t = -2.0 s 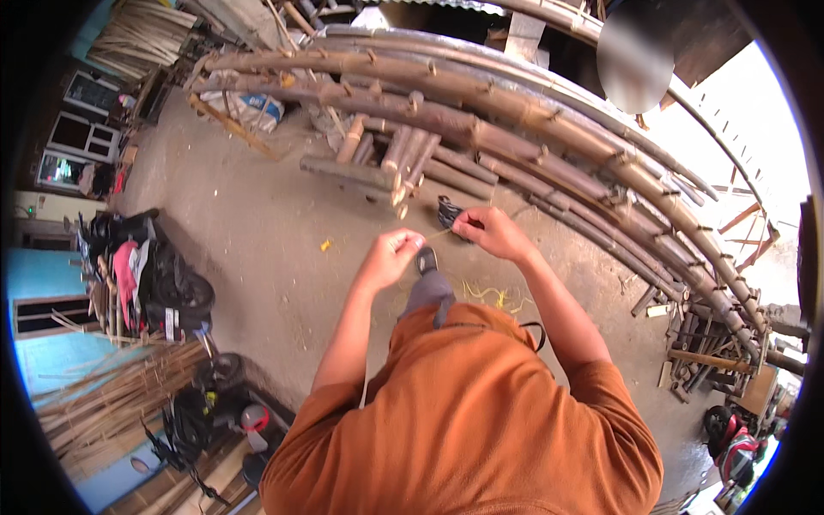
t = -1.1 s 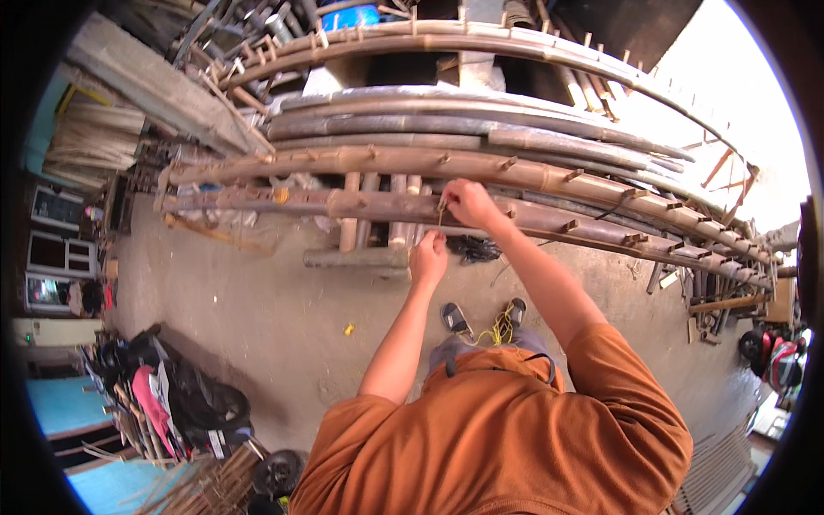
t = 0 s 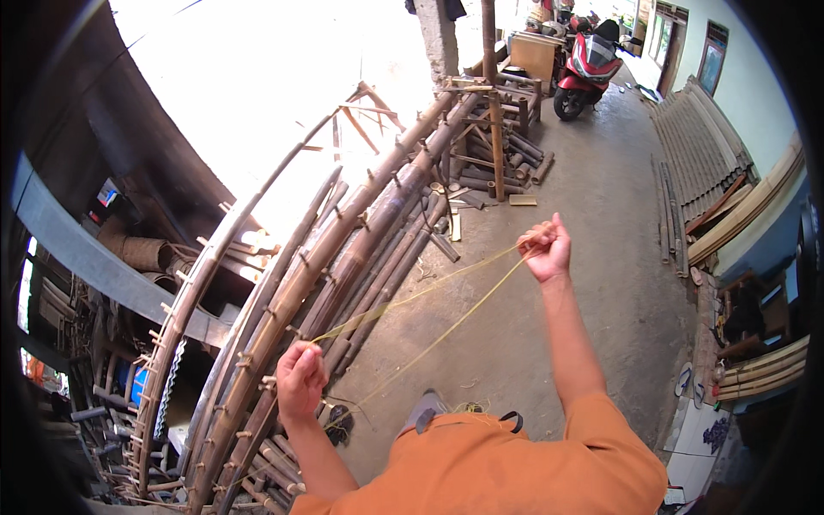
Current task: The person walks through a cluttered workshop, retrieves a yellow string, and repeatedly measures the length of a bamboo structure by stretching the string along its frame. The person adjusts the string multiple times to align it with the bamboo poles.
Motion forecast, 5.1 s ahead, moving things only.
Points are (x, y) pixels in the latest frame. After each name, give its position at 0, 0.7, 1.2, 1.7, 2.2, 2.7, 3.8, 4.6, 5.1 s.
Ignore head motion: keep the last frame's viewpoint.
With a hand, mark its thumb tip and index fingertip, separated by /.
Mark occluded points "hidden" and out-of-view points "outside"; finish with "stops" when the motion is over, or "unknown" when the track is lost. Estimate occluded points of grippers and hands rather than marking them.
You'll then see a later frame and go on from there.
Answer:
yellow string: (425, 292) (473, 166) (417, 175) (436, 143) (450, 129) (479, 106) (435, 118) (418, 130) (412, 132)
left hand: (306, 352)/(314, 352) (459, 190)/(462, 198) (441, 158)/(444, 164) (447, 137)/(449, 143) (459, 123)/(459, 129) (492, 97)/(494, 103) (395, 145)/(391, 152) stops
right hand: (554, 214)/(554, 239) (487, 135)/(489, 142) (480, 96)/(482, 85) (479, 79)/(479, 76) (480, 83)/(482, 78) (473, 86)/(478, 104) (475, 87)/(481, 88) (432, 160)/(417, 154) (428, 153)/(421, 152)

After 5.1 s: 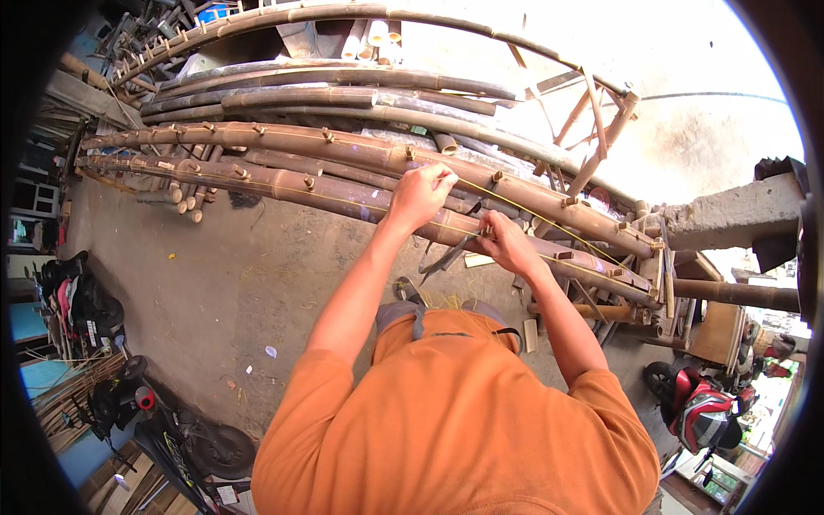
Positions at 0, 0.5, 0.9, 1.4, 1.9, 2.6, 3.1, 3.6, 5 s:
yellow string: (515, 206) (517, 205) (518, 201) (526, 211) (518, 217) (494, 274) (615, 274) (594, 265) (126, 256)
left hand: (454, 178)/(449, 177) (453, 177)/(448, 175) (454, 173)/(449, 174) (446, 177)/(442, 180) (440, 187)/(434, 189) (489, 315)/(489, 314) (585, 244)/(576, 241) (522, 214)/(514, 210) (72, 307)/(70, 308)
right hand: (484, 240)/(486, 226) (484, 244)/(484, 231) (486, 263)/(485, 246) (483, 242)/(487, 228) (477, 261)/(482, 245) (502, 319)/(497, 307) (661, 295)/(656, 297) (649, 294)/(649, 298) (230, 188)/(238, 183)

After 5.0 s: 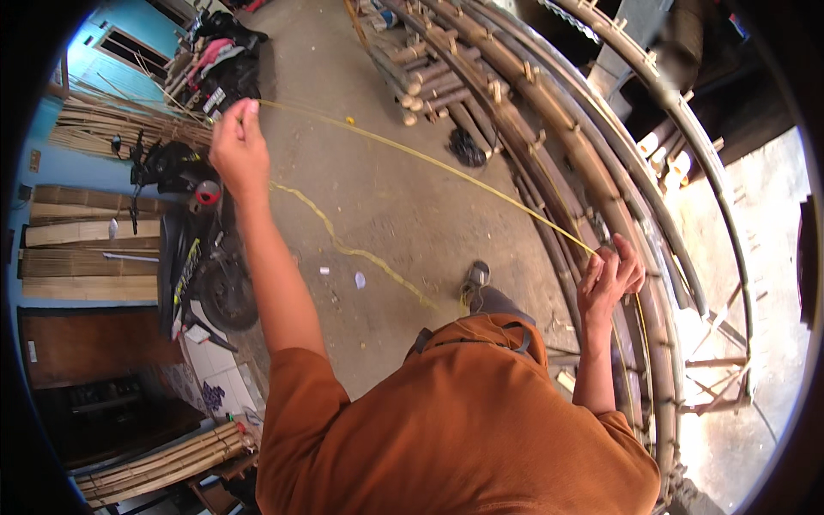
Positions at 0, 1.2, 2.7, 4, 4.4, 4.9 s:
yellow string: (438, 165) (394, 93) (415, 134) (450, 186) (397, 156) (344, 201)
left hand: (256, 105)/(249, 102) (396, 45)/(400, 45) (425, 75)/(427, 78) (428, 110)/(433, 115) (396, 202)/(408, 199) (229, 172)/(231, 170)
right hand: (599, 252)/(601, 252) (465, 68)/(470, 65) (674, 321)/(690, 327) (497, 268)/(507, 273) (408, 146)/(407, 150) (559, 261)/(549, 270)

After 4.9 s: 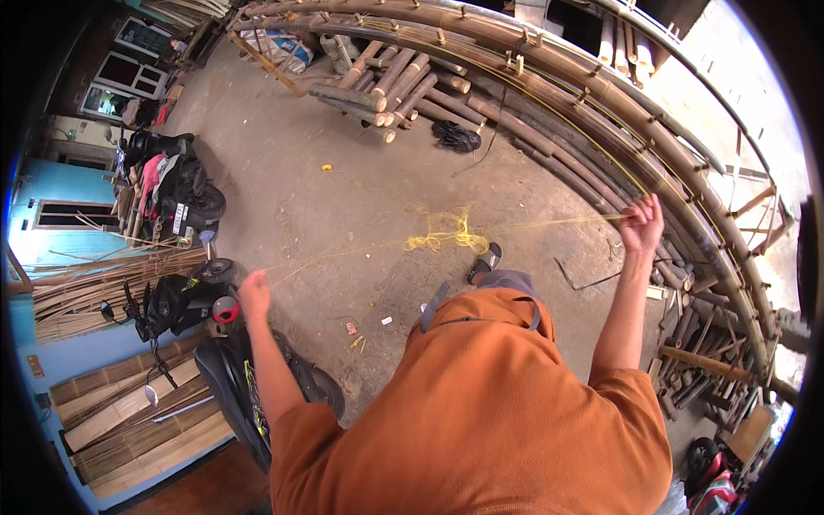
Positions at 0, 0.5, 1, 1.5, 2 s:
yellow string: (448, 238) (420, 344) (602, 396) (689, 462) (711, 454)
left hand: (262, 275)/(262, 272) (243, 325)/(242, 323) (593, 400)/(616, 388) (689, 393)/(688, 386) (707, 461)/(713, 453)
right hand: (655, 195)/(654, 207) (747, 291)/(741, 303) (614, 425)/(608, 430) (693, 471)/(688, 472) (717, 450)/(716, 448)

